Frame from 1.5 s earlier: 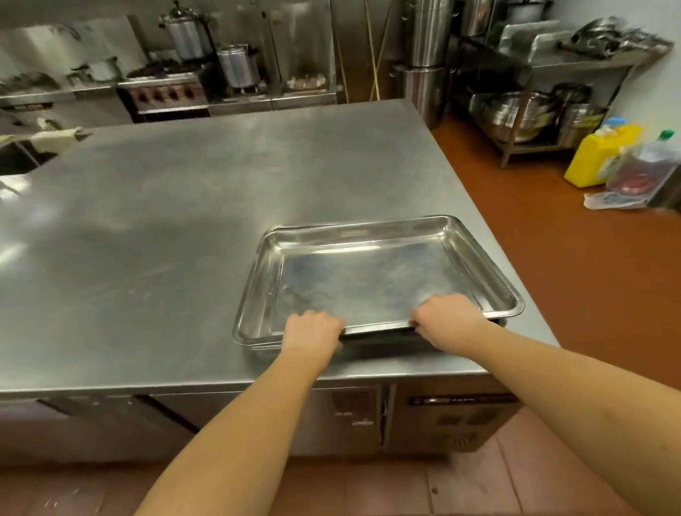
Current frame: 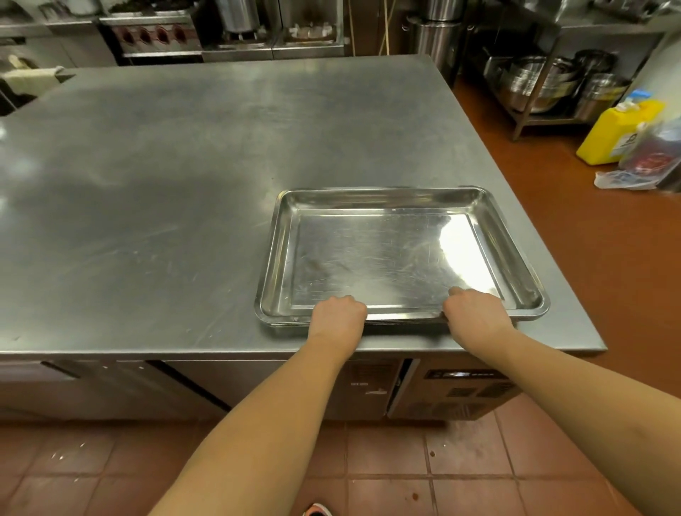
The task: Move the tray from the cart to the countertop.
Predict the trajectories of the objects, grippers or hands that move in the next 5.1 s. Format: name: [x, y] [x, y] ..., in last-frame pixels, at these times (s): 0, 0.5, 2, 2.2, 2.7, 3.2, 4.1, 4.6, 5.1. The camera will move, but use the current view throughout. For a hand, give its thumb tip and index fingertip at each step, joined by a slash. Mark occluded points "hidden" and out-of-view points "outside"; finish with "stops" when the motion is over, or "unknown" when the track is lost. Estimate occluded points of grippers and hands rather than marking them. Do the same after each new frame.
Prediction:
left hand: [345, 316]/[353, 313] [343, 319]/[349, 318] [342, 318]/[353, 315] [342, 321]/[351, 317] [338, 320]/[350, 317] [338, 319]/[349, 315] [371, 280]/[358, 265] [276, 203]/[290, 220] [192, 303]/[204, 312]
right hand: [460, 313]/[452, 311] [462, 319]/[451, 320] [448, 319]/[450, 315] [449, 320]/[451, 314] [447, 316]/[449, 313] [446, 316]/[447, 310] [396, 291]/[396, 267] [309, 188]/[315, 210] [202, 271]/[213, 286]

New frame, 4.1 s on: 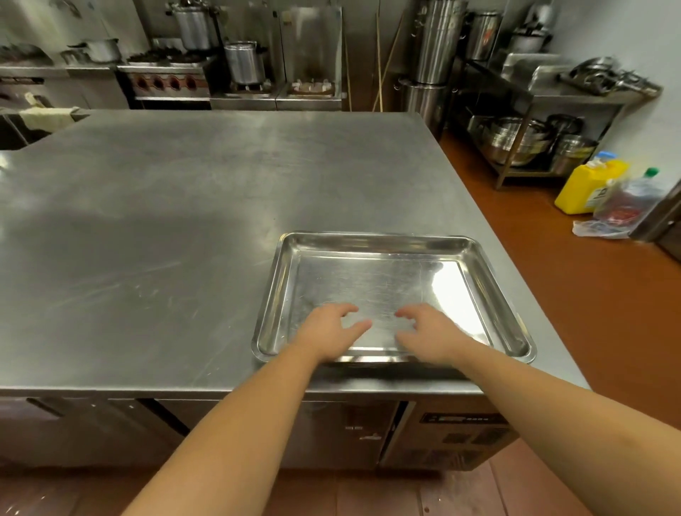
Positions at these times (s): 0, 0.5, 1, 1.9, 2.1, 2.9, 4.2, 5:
left hand: [371, 321]/[358, 305] [286, 247]/[297, 262] [207, 340]/[214, 349] unknown
right hand: [394, 331]/[394, 309] [317, 234]/[320, 254] [217, 309]/[223, 323] unknown

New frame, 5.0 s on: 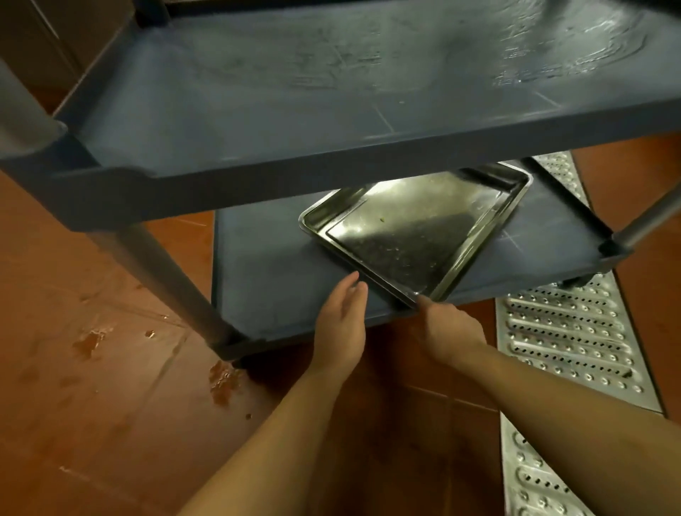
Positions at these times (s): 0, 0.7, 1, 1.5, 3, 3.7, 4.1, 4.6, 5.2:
stainless steel tray with yellow speck: [417, 223] [422, 252] [426, 254] [426, 260] [461, 273] hidden hidden hidden hidden
left hand: [361, 282]/[359, 268] [364, 306]/[347, 302] [397, 314]/[387, 317] [406, 319]/[395, 319] [428, 341]/[418, 338] unknown
right hand: [413, 322]/[413, 290] [453, 355]/[446, 348] [449, 352]/[461, 327] [475, 344]/[477, 355] [508, 381]/[507, 382] unknown

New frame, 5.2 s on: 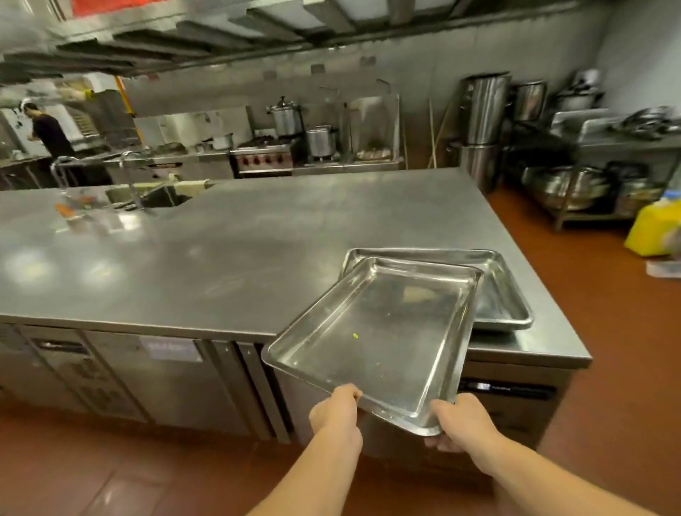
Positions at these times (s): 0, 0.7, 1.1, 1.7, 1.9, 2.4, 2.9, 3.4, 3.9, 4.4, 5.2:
stainless steel tray with yellow speck: [383, 334] [386, 282] [403, 275] [415, 263] [418, 265] stops
left hand: [363, 397]/[356, 401] [344, 324]/[343, 327] [337, 294]/[330, 290] [382, 303]/[390, 306] [380, 308]/[384, 310] [376, 313]/[380, 313] stops
right hand: [431, 409]/[426, 412] [391, 337]/[414, 367] [437, 317]/[439, 320] [446, 309]/[448, 305] [463, 308]/[463, 309] [463, 314]/[464, 314] [475, 316]/[467, 320] [481, 311]/[469, 312] [477, 310]/[466, 312] [478, 311]/[467, 313] [477, 316]/[470, 320]

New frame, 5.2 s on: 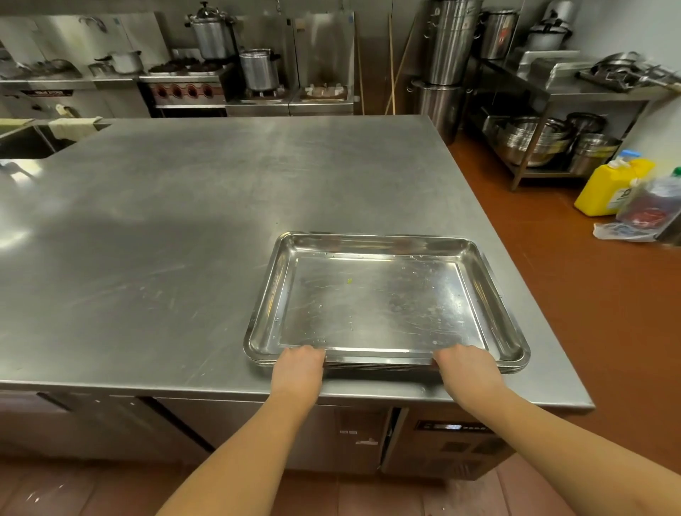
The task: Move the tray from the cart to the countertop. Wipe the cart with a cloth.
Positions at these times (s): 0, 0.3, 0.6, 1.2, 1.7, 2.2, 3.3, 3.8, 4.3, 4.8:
stainless steel tray with yellow speck: [381, 301] [383, 303] [383, 303] [327, 314] stops
left hand: [311, 359]/[314, 357] [305, 363]/[316, 358] [317, 363]/[320, 358] outside outside outside unknown
right hand: [456, 363]/[444, 363] [455, 363]/[441, 363] [452, 366]/[439, 365] [60, 459]/[85, 402] outside outside unknown

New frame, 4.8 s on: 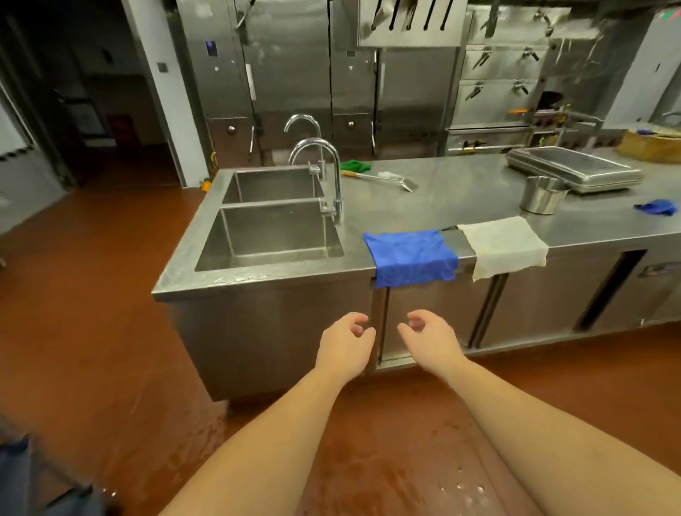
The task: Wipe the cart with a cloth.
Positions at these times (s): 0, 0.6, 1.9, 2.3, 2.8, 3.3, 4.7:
blue cloth: [411, 256] [411, 256] [320, 270] [218, 371] [42, 497] outside hidden
left hand: [371, 325]/[368, 313] [395, 248]/[390, 244] [299, 250]/[300, 253] [174, 367]/[167, 374] outside outside unknown
right hand: [401, 322]/[407, 312] [413, 254]/[416, 250] [311, 242]/[313, 247] [189, 337]/[193, 344] outside outside unknown

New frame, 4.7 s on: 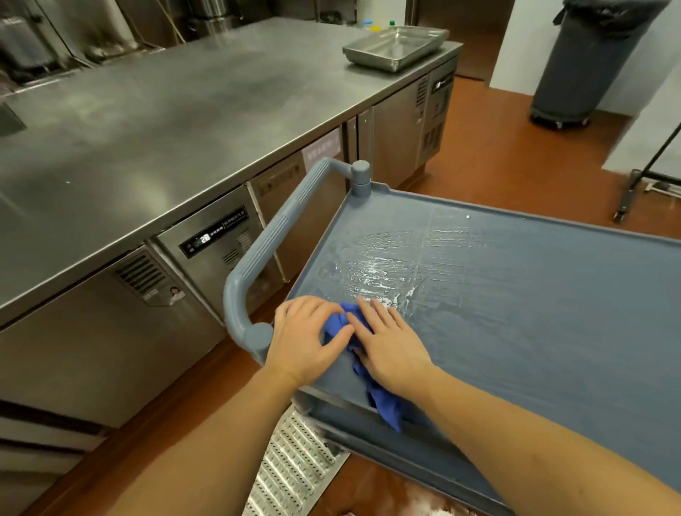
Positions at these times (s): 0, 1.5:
blue cloth: [362, 351] outside
left hand: [348, 323]/[340, 314] outside/[661, 417]
right hand: [358, 356]/[354, 324] outside

